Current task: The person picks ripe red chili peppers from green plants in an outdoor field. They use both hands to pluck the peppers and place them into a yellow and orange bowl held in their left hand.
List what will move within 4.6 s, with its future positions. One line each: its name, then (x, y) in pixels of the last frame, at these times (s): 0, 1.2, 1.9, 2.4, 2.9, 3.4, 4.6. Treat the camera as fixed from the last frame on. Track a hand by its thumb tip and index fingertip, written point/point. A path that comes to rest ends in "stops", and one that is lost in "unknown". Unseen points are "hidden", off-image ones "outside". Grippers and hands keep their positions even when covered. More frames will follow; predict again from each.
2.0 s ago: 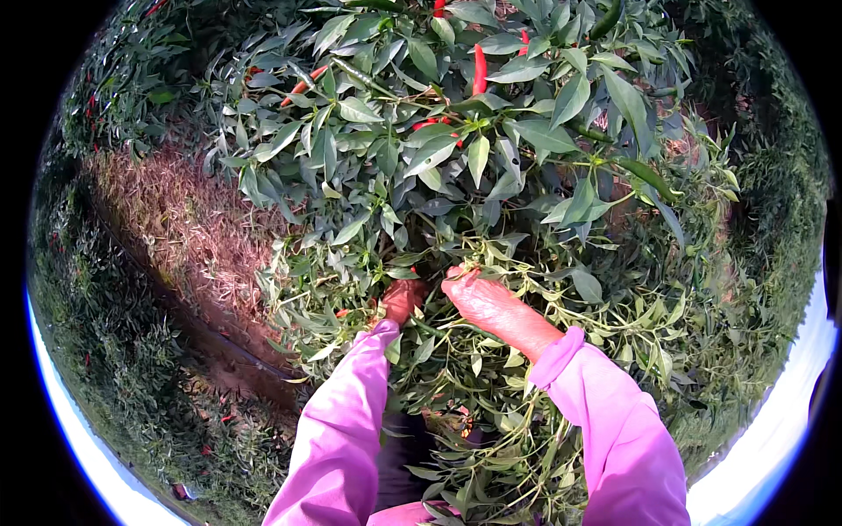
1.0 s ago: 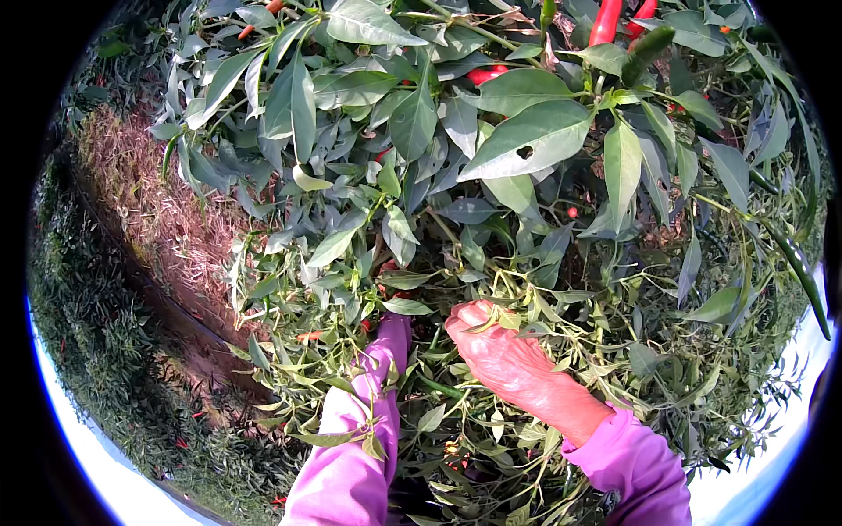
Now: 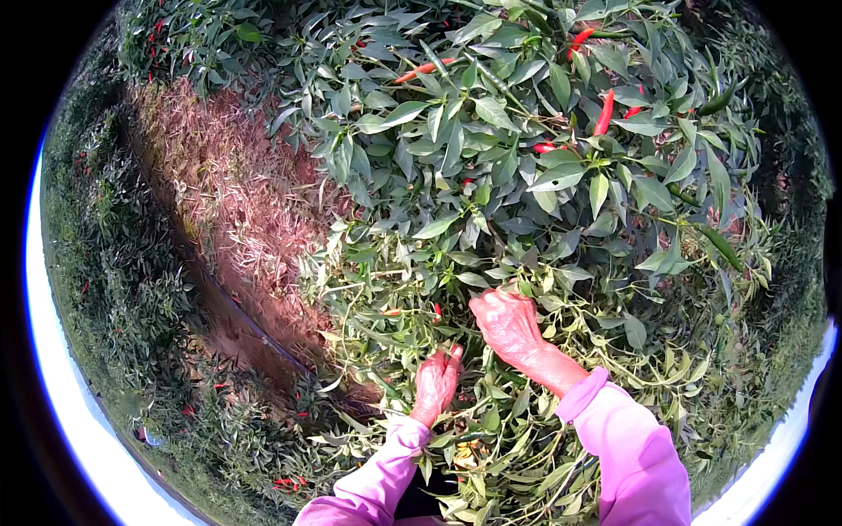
bunch of red chili peppers: (447, 358) (434, 351) (386, 378) (372, 327) (592, 104) (552, 128) (586, 110)
long red chili pepper: (605, 113) (605, 113) (605, 113) (605, 113) (594, 98) (548, 109) hidden
slim red chili pepper: (634, 108) (634, 108) (634, 108) (634, 108) (634, 108) (634, 108) (595, 108)
dark green chili plant: (553, 131) (553, 131) (553, 131) (553, 131) (615, 98) (608, 108) (607, 108)
pale green chili plant: (526, 375) (479, 388) (470, 396) (608, 335) stops
left hand: (455, 351)/(452, 352) (443, 348)/(439, 333) (359, 363)/(376, 364) (358, 290)/(369, 287) (602, 114)/(580, 107) (567, 120)/(549, 124) (602, 111)/(591, 121)
right hand: (482, 315)/(482, 313) (470, 310)/(475, 316) (468, 329)/(469, 335) (502, 282)/(491, 271) (612, 150)/(608, 146) (562, 159)/(558, 161) (608, 157)/(607, 149)

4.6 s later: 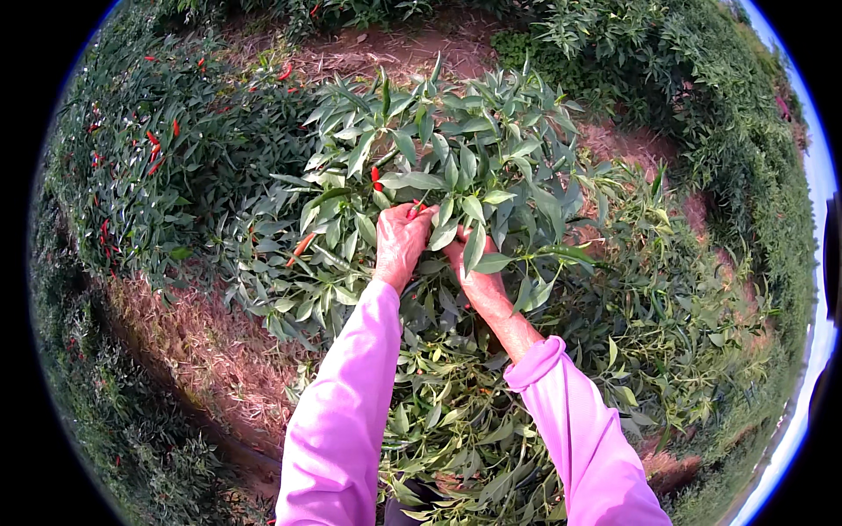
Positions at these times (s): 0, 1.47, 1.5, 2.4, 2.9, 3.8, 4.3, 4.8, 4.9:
bunch of red chili peppers: (416, 213) (347, 182) (352, 179) (362, 222) (363, 248) (350, 237) (324, 317) (374, 293) (364, 290)
curved red chili pepper: (376, 178) (368, 170) (371, 170) (361, 193) (356, 212) (349, 226) (311, 298) hidden hidden
plump red chili pepper: (380, 286) (380, 286) (380, 286) (380, 286) (380, 286) (380, 286) (380, 286) (388, 269) (380, 264)
dark green chili plant: (447, 184) (437, 188) (439, 187) (440, 187) (431, 188) (432, 194) (437, 189) (433, 194) (429, 195)
left hand: (428, 206)/(425, 217) (365, 175)/(356, 180) (372, 176)/(359, 179) (373, 189)/(374, 208) (361, 208)/(361, 211) (367, 223)/(359, 231) (319, 287)/(331, 296) (393, 291)/(388, 272) (387, 288)/(380, 274)
right hand: (451, 239)/(450, 230) (427, 235)/(426, 228) (429, 234)/(427, 230) (370, 233)/(377, 217) (373, 230)/(379, 219) (376, 246)/(380, 243) (445, 237)/(445, 233) (408, 285)/(411, 271) (401, 282)/(405, 270)

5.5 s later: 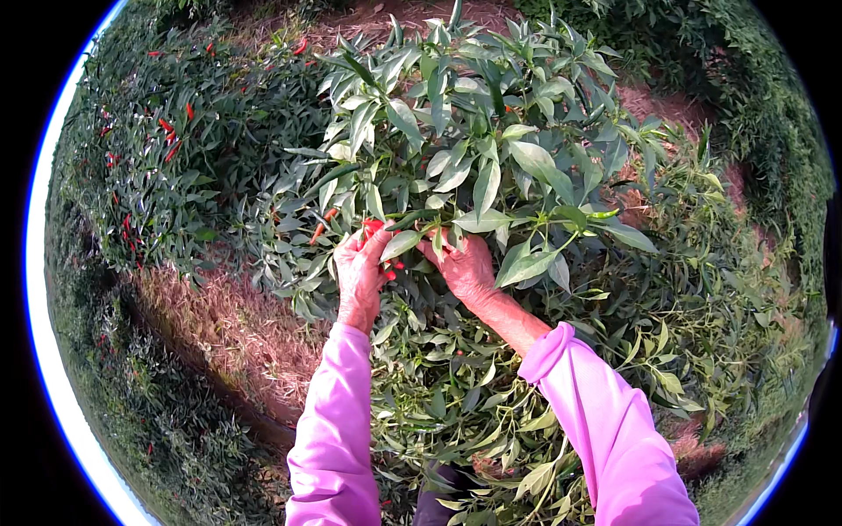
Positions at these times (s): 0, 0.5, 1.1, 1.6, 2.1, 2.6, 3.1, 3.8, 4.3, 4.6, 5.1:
bunch of red chili peppers: (380, 246) (382, 250) (382, 255) (381, 259) (381, 260) (310, 290) (338, 244) (295, 239) (412, 326) (513, 329) (543, 229)
long orange-red chili pepper: (324, 225) (324, 225) (324, 225) (324, 225) (324, 225) (324, 225) (337, 213) (304, 214) (425, 333) (528, 331) hidden
plump red chili pepper: (375, 227) (374, 230) (368, 238) (370, 245) (368, 248) hidden hidden hidden hidden hidden hidden
dark green chili plant: (467, 151) (472, 159) (469, 160) (475, 156) (476, 155) (451, 162) (458, 147) (482, 154) (483, 160) (491, 154) (504, 147)
left hand: (387, 226)/(390, 229) (394, 230)/(397, 235) (391, 234)/(396, 238) (363, 239)/(376, 252) (371, 239)/(384, 246) (284, 275)/(299, 270) (323, 227)/(334, 222) (290, 213)/(300, 206) (408, 298)/(422, 306) (528, 301)/(528, 305) (561, 223)/(550, 219)
right hand: (427, 240)/(427, 233) (430, 244)/(430, 241) (420, 247)/(423, 243) (411, 265)/(408, 251) (406, 265)/(406, 255) (373, 246)/(369, 229) (356, 202)/(352, 199) (359, 215)/(364, 206) (566, 217)/(563, 213) (535, 206)/(532, 204) (530, 246)/(529, 233)

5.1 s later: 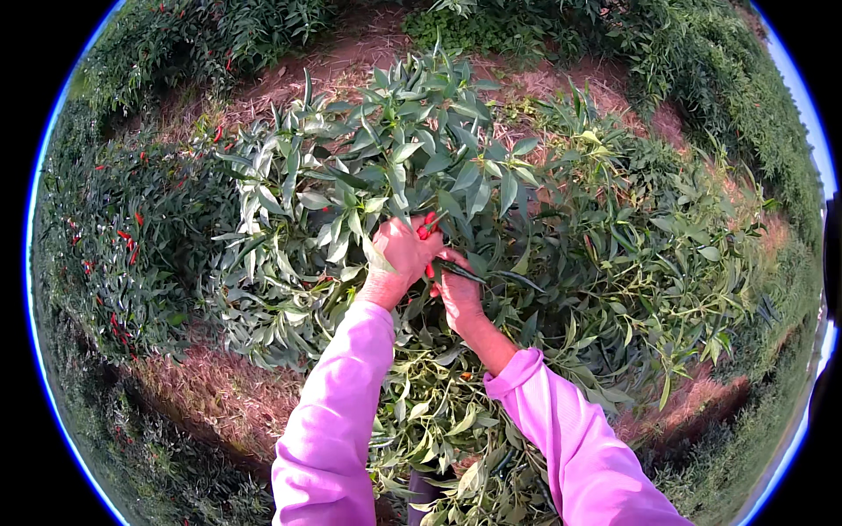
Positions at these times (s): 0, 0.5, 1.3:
bunch of red chili peppers: (425, 247) (409, 267) (334, 373)
dark green chili plant: (382, 184) (393, 185) (359, 199)
left hand: (438, 238)/(432, 236) (412, 258)/(402, 256) (316, 352)/(330, 354)
right hand: (433, 263)/(431, 251) (423, 259)/(421, 248) (379, 307)/(375, 302)

